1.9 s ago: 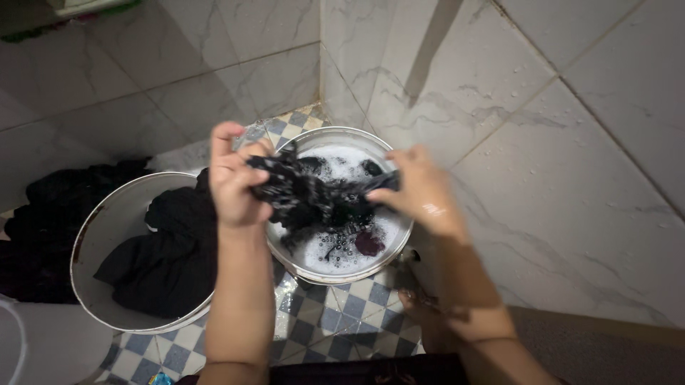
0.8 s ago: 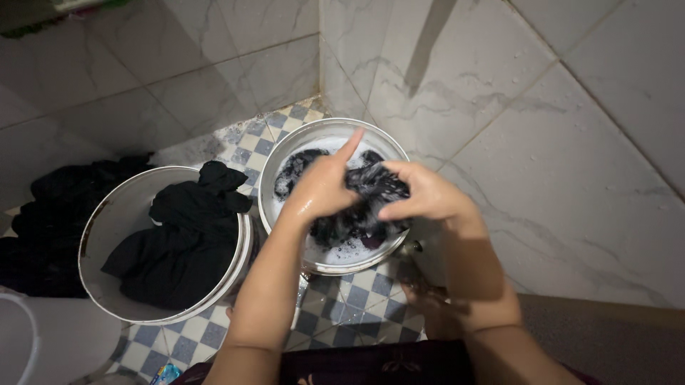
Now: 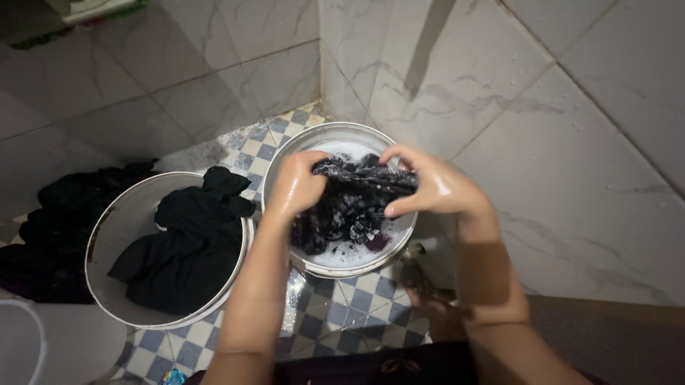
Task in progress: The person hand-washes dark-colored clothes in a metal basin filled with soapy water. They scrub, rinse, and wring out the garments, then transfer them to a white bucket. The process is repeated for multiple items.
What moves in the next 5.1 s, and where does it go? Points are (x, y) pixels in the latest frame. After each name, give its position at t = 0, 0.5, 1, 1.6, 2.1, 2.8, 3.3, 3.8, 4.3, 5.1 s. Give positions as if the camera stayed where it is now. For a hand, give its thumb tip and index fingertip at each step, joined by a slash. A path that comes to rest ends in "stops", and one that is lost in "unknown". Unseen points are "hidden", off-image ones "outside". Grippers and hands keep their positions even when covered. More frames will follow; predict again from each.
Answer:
black garment with white floral pattern: (351, 195) (332, 186) (370, 187) (332, 187) (321, 179) (334, 186) (352, 193) (324, 196) (328, 196) (355, 193)
left hand: (331, 183)/(344, 164) (324, 162)/(337, 152) (367, 196)/(357, 174) (312, 151)/(340, 152) (296, 164)/(320, 145) (278, 149)/(286, 149) (350, 176)/(345, 162) (296, 152)/(302, 147) (313, 158)/(323, 155) (302, 172)/(291, 169)
right hand: (388, 206)/(383, 167) (352, 190)/(357, 159) (396, 153)/(387, 152) (349, 169)/(348, 161) (351, 211)/(344, 201) (437, 134)/(428, 132) (378, 163)/(379, 130) (350, 167)/(360, 164) (351, 185)/(343, 188) (445, 132)/(443, 128)

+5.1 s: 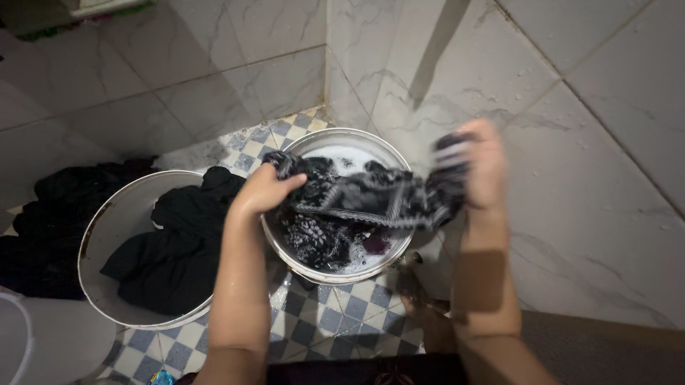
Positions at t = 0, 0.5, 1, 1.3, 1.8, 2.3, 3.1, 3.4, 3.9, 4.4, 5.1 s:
black garment with white floral pattern: (359, 200) (319, 179) (340, 205) (340, 206) (347, 201) (349, 204) (366, 186) (357, 202) (336, 204) (339, 200) (339, 195)
left hand: (306, 177)/(295, 174) (286, 157)/(279, 150) (322, 257)/(327, 225) (329, 239)/(335, 218) (325, 221)/(329, 208) (327, 180)/(348, 174) (323, 182)/(333, 170) (335, 175)/(334, 176) (337, 199)/(347, 197) (301, 182)/(307, 187) (371, 204)/(366, 188)
right hand: (450, 142)/(448, 139) (386, 178)/(376, 162) (357, 246)/(352, 214) (334, 224)/(334, 205) (366, 207)/(359, 199) (298, 244)/(326, 229) (371, 157)/(356, 165) (392, 159)/(385, 164) (355, 174)/(357, 185) (372, 201)/(362, 173) (374, 186)/(385, 140)

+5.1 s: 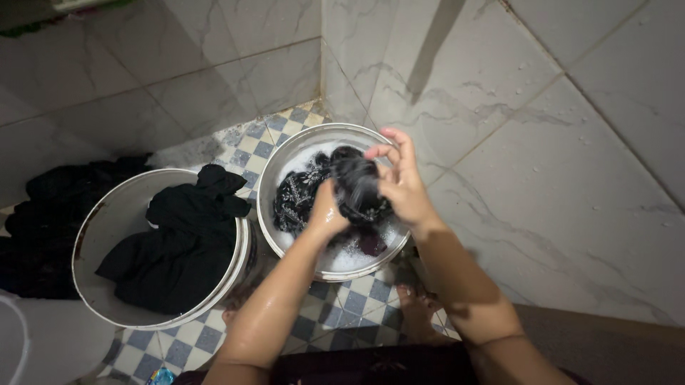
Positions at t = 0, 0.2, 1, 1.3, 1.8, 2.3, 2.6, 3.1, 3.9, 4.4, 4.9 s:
black garment with white floral pattern: (340, 190) (327, 178) (330, 203) (338, 192) (337, 176) (335, 183) (357, 180) (349, 185) (332, 191) (337, 202) (339, 186)
left hand: (372, 199)/(367, 182) (326, 160)/(337, 156) (317, 249)/(326, 224) (325, 235)/(330, 226) (321, 160)/(332, 164) (330, 177)/(342, 176) (327, 158)/(347, 156) (299, 158)/(309, 161) (326, 182)/(338, 183) (321, 256)/(339, 197) (323, 229)/(334, 206)
right hand: (376, 180)/(386, 134) (348, 209)/(363, 148) (354, 240)/(329, 219) (341, 221)/(328, 207) (343, 177)/(340, 160) (334, 188)/(329, 192) (367, 173)/(357, 174) (385, 170)/(379, 145) (349, 171)/(351, 175) (359, 245)/(342, 206) (330, 231)/(322, 210)

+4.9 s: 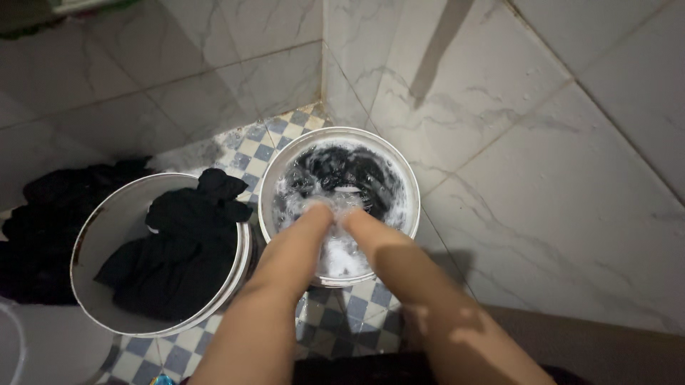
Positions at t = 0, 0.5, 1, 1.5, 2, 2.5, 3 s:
black garment with white floral pattern: (340, 187) (349, 163) (345, 173) (362, 166) (369, 170) (327, 208) (350, 186)
left hand: (323, 230)/(334, 207) (358, 229)/(338, 159) (289, 147)/(312, 138) (325, 150)/(339, 145) (327, 224)/(331, 208) (315, 185)/(328, 174) (349, 191)/(334, 164)
right hand: (330, 233)/(323, 212) (374, 139)/(389, 131) (398, 185)/(401, 166) (418, 160)/(391, 150) (410, 161)/(403, 142) (339, 238)/(338, 214) (385, 163)/(369, 163)

